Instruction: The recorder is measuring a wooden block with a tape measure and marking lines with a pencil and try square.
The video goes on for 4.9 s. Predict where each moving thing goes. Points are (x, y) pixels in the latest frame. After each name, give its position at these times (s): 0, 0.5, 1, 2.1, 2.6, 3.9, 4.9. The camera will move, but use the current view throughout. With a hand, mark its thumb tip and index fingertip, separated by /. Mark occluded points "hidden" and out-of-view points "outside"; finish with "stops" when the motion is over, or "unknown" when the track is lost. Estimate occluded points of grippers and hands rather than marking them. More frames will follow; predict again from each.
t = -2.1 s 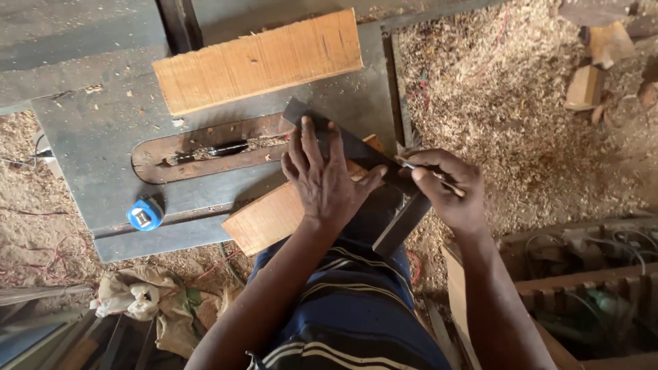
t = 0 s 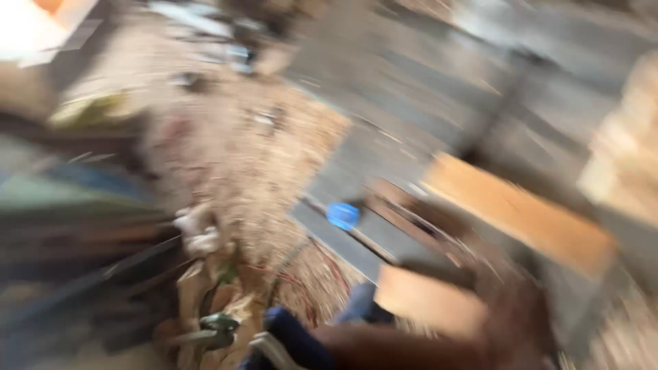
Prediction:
dark metal try square: hidden hidden (484, 327) (496, 351) (492, 352) outside outside
orange-brown wooden block: (517, 214) (517, 214) (517, 214) (517, 214) (517, 214) (511, 216) (456, 308)
left hand: (473, 251)/(461, 208) (437, 227)/(416, 189) (479, 303)/(471, 258) (517, 335)/(514, 287) (516, 343)/(509, 290) (495, 239)/(528, 193) (440, 332)/(454, 272)

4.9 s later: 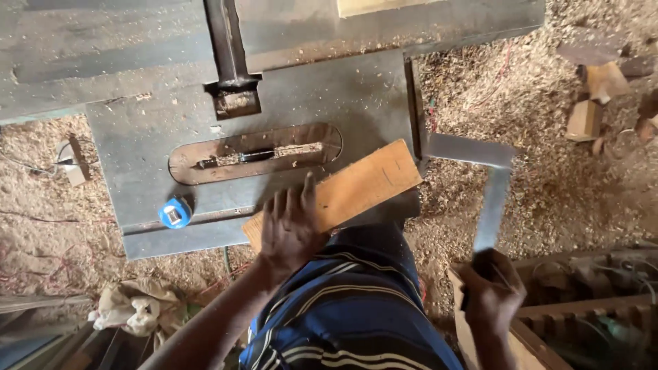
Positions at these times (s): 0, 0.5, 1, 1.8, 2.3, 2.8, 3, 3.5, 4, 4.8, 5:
dark metal try square: (496, 185) (376, 177) (385, 185) (392, 182) (391, 182) (391, 185) (391, 186) (415, 73) (413, 158) (396, 179) (395, 178)
pencil: hidden hidden (450, 253) (429, 199) (428, 183) (417, 163) (432, 188) hidden hidden hidden hidden
left hand: (346, 224)/(310, 173) (355, 187)/(334, 149) (377, 174)/(362, 126) (384, 169)/(364, 124) (384, 168)/(363, 124) (384, 169)/(364, 126) (384, 170)/(364, 126) (440, 104)/(408, 97) (424, 276)/(427, 271) (349, 218)/(335, 193) (348, 216)/(334, 194)
right hand: (462, 263)/(469, 263) (398, 243)/(402, 224) (422, 221)/(434, 207) (416, 187)/(418, 186) (407, 165)/(411, 169) (400, 153)/(401, 154) (415, 178)/(415, 181) (461, 170)/(464, 149) (481, 174)/(466, 184) (449, 184)/(435, 195) (449, 185)/(436, 193)

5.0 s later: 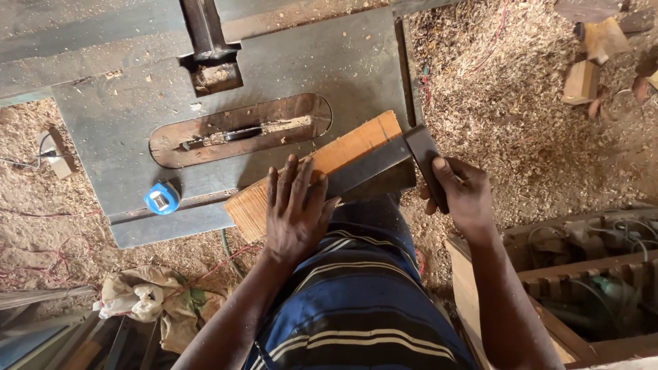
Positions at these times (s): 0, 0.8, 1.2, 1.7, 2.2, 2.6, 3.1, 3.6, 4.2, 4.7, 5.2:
dark metal try square: (385, 157) (384, 163) (378, 163) (379, 163) (381, 157) (384, 157) (379, 133) (375, 134) (373, 132) (372, 129) (382, 173)
pencil: hidden (441, 147) (433, 132) (430, 126) (465, 120) (467, 182) (460, 159) (436, 166) (361, 188) (449, 125) (450, 220)
left hand: (337, 199)/(322, 176) (335, 198)/(325, 175) (334, 198)/(324, 174) (335, 198)/(322, 174) (332, 197)/(319, 174) (337, 195)/(321, 172) (323, 159)/(321, 148) (321, 159)/(320, 149) (320, 157)/(319, 147) (315, 158)/(317, 147) (352, 140)/(312, 97)
right hand: (440, 161)/(426, 171) (434, 144)/(428, 139) (417, 131)/(416, 128) (408, 133)/(411, 148) (448, 118)/(445, 119) (445, 168)/(439, 161) (438, 144)/(434, 141) (429, 148)/(428, 143) (358, 177)/(367, 173) (433, 113)/(430, 115) (423, 206)/(412, 209)

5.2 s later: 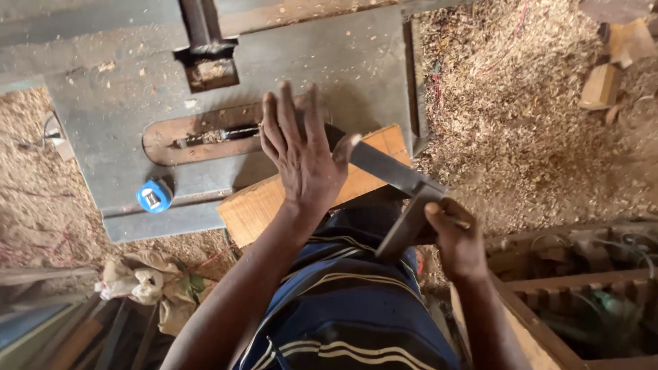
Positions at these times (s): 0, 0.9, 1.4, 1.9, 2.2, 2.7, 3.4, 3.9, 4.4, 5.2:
dark metal try square: (389, 170) (407, 145) (407, 131) (383, 131) (382, 134) (371, 148) (379, 168) (395, 163) stops
pencil: (459, 223) (447, 185) (440, 161) (426, 144) (437, 152) (483, 193) (496, 216) (430, 173) (431, 164) (428, 185)
left hand: (358, 135)/(316, 87) (408, 166)/(360, 98) (406, 167)/(360, 99) (407, 165)/(361, 97) (407, 169)/(361, 97) (408, 169)/(361, 99) (360, 128)/(333, 120) (387, 138)/(350, 100) (396, 134)/(353, 93) (399, 134)/(357, 91)
right hand: (431, 206)/(419, 208) (435, 196)/(426, 200) (425, 149)/(425, 149) (408, 137)/(407, 134) (409, 141)/(412, 128) (456, 176)/(455, 169) (477, 210)/(460, 207) (418, 157)/(418, 156) (417, 152)/(419, 146) (418, 163)/(413, 168)

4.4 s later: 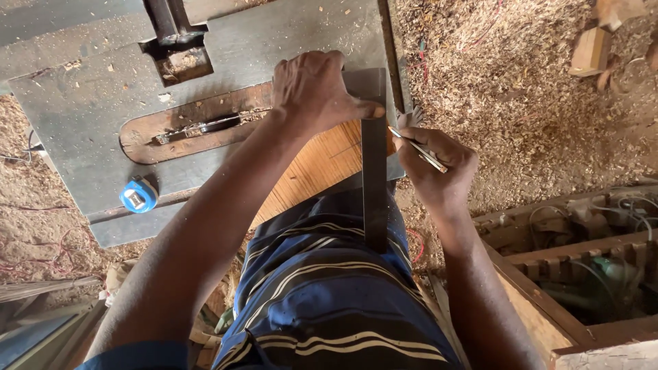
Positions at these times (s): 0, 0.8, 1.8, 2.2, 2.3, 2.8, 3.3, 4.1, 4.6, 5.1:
dark metal try square: (374, 149) (374, 147) (375, 146) outside outside (225, 10) stops
pencil: (418, 150) (417, 171) (421, 202) (525, 221) (493, 209) (287, 149) (299, 110) hidden hidden (438, 8)
orange-brown wooden block: (311, 170) (311, 170) (311, 170) (311, 170) (311, 170) (301, 188) (298, 171) (185, 216) stops
yellowish wooden block: hidden hidden hidden hidden hidden outside outside outside (394, 11) (273, 104)
left hand: (382, 121)/(335, 81) (385, 121)/(339, 79) (375, 114)/(335, 78) (231, 24)/(215, 34) (225, 23)/(206, 31) (226, 41)/(190, 26) (191, 239)/(170, 236) outside (320, 62)/(291, 62) (220, 128)/(220, 134)
right hand: (403, 139)/(405, 132) (405, 150)/(400, 155) (410, 187)/(408, 184) (510, 192)/(503, 185) (481, 188)/(479, 179) (304, 186)/(281, 151) (321, 175)/(295, 115) outside outside (423, 36)/(429, 28)

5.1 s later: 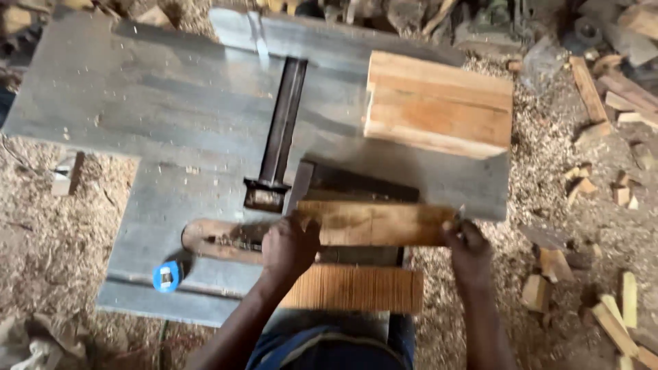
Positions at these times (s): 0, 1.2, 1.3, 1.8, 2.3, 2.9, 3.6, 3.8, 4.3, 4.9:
pencil: (459, 218) (468, 303) (469, 312) (225, 262) (191, 241) (305, 314) (494, 287) (471, 273) (499, 307) (447, 286)
blue tape measure: (167, 275) (167, 275) (167, 275) (167, 275) (190, 268) (266, 359) (239, 256) (267, 259) (306, 261) (339, 250)
yellowish wooden block: (375, 223) (345, 258) stops
left hand: (316, 220)/(306, 224) (222, 351)/(220, 352) outside outside outside outside/(275, 324) (258, 259)/(254, 252) (281, 252)/(275, 254) (326, 253)/(308, 251) (347, 249)/(331, 249)
right hand: (449, 227)/(449, 225) (458, 318)/(457, 307) (447, 314)/(445, 305) (225, 292)/(217, 270) (193, 287)/(195, 261) (299, 360)/(293, 331) (466, 281)/(473, 273) (451, 265)/(455, 263) (483, 309)/(491, 285) (433, 271)/(431, 271)

